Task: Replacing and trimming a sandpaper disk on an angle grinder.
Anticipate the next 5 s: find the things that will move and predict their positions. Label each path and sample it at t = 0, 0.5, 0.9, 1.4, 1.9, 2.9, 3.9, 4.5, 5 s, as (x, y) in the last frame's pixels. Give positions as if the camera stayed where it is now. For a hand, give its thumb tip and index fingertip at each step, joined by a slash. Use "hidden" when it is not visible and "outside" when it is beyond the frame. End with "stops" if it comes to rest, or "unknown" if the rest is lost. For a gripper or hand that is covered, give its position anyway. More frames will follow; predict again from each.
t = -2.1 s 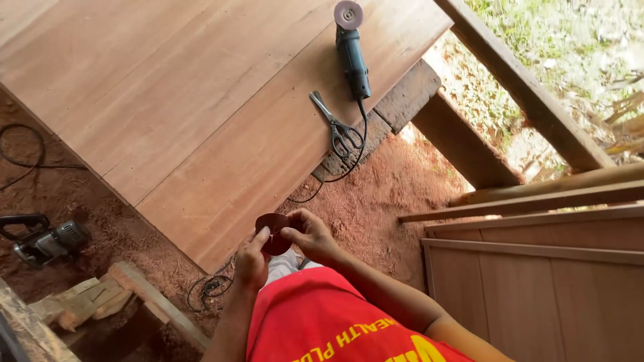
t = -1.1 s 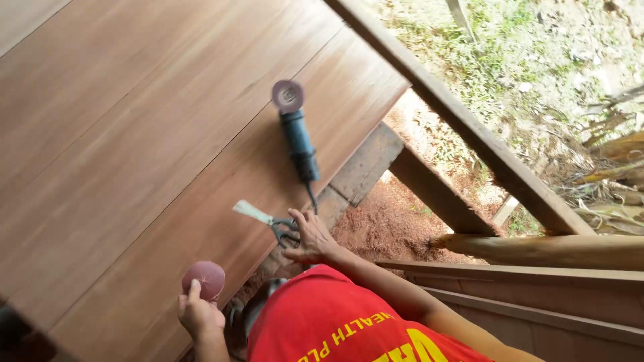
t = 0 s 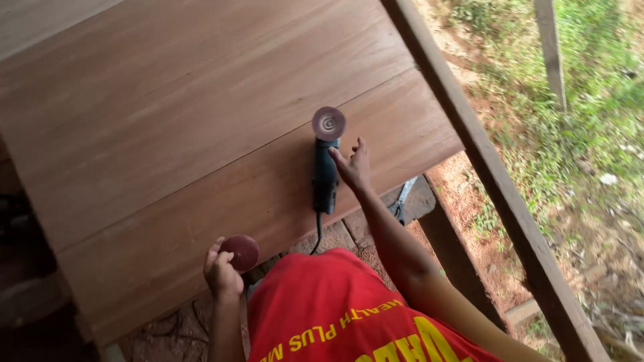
new P80 sandpaper disk: (240, 252) (267, 221) (313, 192) (343, 163) (342, 161) (340, 176) stops
blue angle grinder: (325, 171) (316, 168) (306, 173) (307, 179) (270, 187) (278, 203) (276, 207) stops
worn sandpaper disk: (328, 123) (314, 128) (304, 135) (301, 138) (280, 149) (295, 183) stops
small metal lock nut: (328, 124) (314, 128) (305, 136) (301, 138) (280, 149) hidden hidden hidden hidden
left hand: (229, 255)/(224, 238) (262, 214)/(264, 207) (308, 182)/(305, 174) (326, 174)/(288, 152) (278, 182)/(268, 156) (296, 204)/(284, 171) (295, 196)/(281, 176) (298, 194)/(281, 177) (298, 190)/(280, 172)
right hand: (332, 149)/(362, 137) (300, 163)/(332, 142) (323, 191)/(325, 176) (332, 188)/(341, 166) (332, 192)/(340, 166) (284, 204)/(295, 163) (289, 165)/(307, 152) (307, 151)/(298, 176) (286, 194)/(298, 159)

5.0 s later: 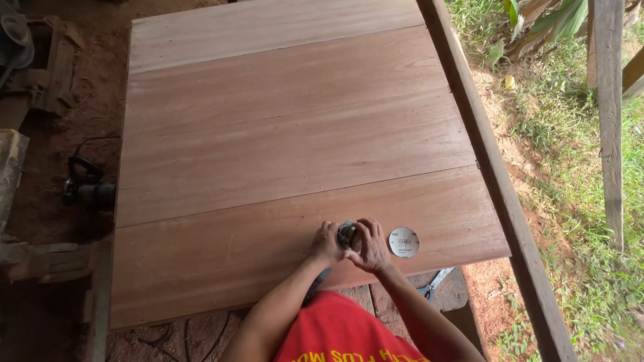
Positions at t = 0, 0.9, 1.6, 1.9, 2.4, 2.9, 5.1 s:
blue angle grinder: (331, 257) (327, 259) (325, 263) (324, 264) (319, 257) (322, 242) (322, 242)
worn sandpaper disk: (357, 237) (358, 235) (358, 239) (357, 238) (368, 221) (356, 240) (546, 245)
small metal lock nut: hidden (359, 236) (359, 240) (358, 240) (368, 221) (356, 240) hidden
left hand: (353, 246)/(341, 225) (348, 252)/(339, 228) (347, 255)/(339, 230) (346, 256)/(337, 231) (338, 250)/(325, 225) (330, 219)/(360, 222) unknown
right hand: (344, 245)/(363, 217) (397, 222)/(399, 215) (369, 252)/(371, 239) (365, 240)/(370, 231) (375, 224)/(379, 214) (370, 242)/(367, 231) (549, 268)/(553, 264)

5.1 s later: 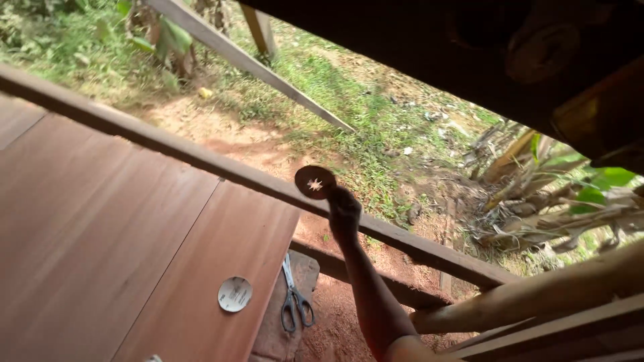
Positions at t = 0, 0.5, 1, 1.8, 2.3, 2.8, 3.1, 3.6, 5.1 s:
new P80 sandpaper disk: (234, 294) (234, 294) (234, 294) (234, 274) (223, 287) (209, 328) (200, 331) (220, 294) (178, 328)
worn sandpaper disk: (315, 182) (549, 66) (522, 71) hidden hidden hidden hidden hidden hidden
round tan backing pad: hidden hidden hidden outside (219, 329) (212, 320) (206, 318) (225, 325) (206, 340)
right hand: (329, 194)/(329, 189) (540, 96)/(539, 94) (507, 106)/(507, 106) (253, 264)/(257, 256) (256, 271)/(258, 270) (242, 312)/(243, 306) (238, 327)/(228, 321) (257, 278)/(253, 273) (220, 297)/(210, 285)

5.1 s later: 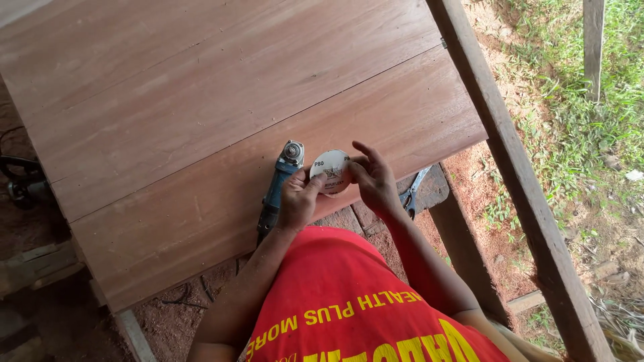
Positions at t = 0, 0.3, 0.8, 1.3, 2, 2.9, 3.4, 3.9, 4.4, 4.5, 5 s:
left hand: (324, 174)/(330, 167) (325, 177)/(331, 170) (324, 178)/(330, 169) (323, 182)/(327, 167) (322, 180)/(327, 167) (331, 186)/(328, 167) (327, 184)/(326, 166) stops
right hand: (351, 165)/(347, 148) (334, 183)/(339, 151) (347, 176)/(338, 152) (336, 182)/(333, 153) (338, 180)/(332, 152) (342, 174)/(334, 149) (349, 165)/(340, 143) (340, 172)/(336, 151) (332, 181)/(337, 146) (332, 184)/(336, 146) (341, 179)/(335, 151)

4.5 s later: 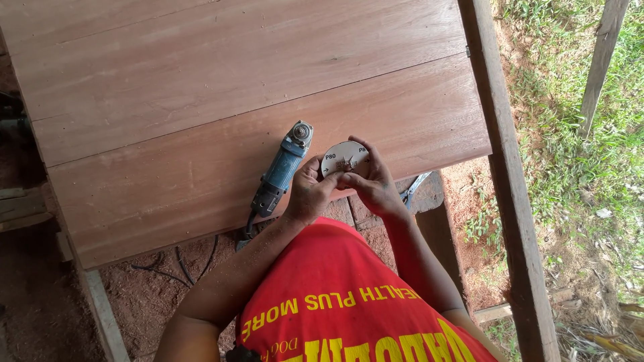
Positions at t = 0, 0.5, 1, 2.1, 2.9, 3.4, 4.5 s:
new P80 sandpaper disk: (346, 163) (345, 162) (338, 164) (335, 166) (335, 161) (332, 160) (313, 155)
black-handled scissors: (410, 192) (410, 192) (410, 192) (410, 192) (408, 197) (409, 201) (335, 178)
left hand: (340, 173)/(341, 160) (339, 172)/(341, 160) (334, 173)/(332, 148) (335, 172)/(332, 149) (331, 170)/(330, 153) (320, 161)/(322, 147) (304, 168)/(306, 138)
right hand: (344, 176)/(352, 139) (353, 172)/(351, 143) (351, 163)/(347, 149) (350, 168)/(346, 150) (396, 209)/(415, 201) (397, 214)/(423, 204) (331, 214)/(348, 166)

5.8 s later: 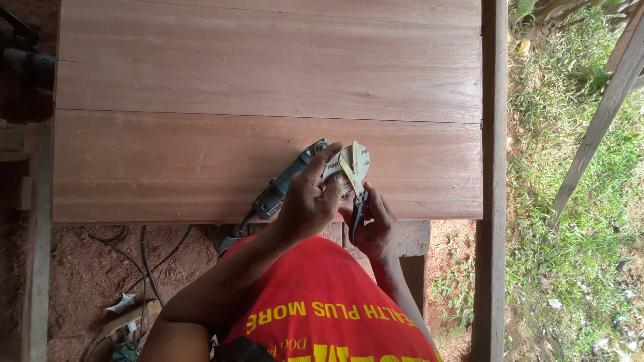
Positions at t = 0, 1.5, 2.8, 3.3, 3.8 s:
new P80 sandpaper disk: (347, 166) (337, 171) (353, 169) (342, 170) (343, 178)
black-handled scissors: (358, 189) (356, 190) (396, 164) (362, 192) (362, 196)
left hand: (335, 178)/(338, 145) (325, 176)/(324, 142) (350, 185)/(354, 186) (337, 183)/(349, 178) (334, 189)/(337, 195)
right hand: (341, 210)/(368, 183) (347, 216)/(370, 179) (371, 188)/(380, 168) (349, 223)/(375, 187) (356, 216)/(372, 187)

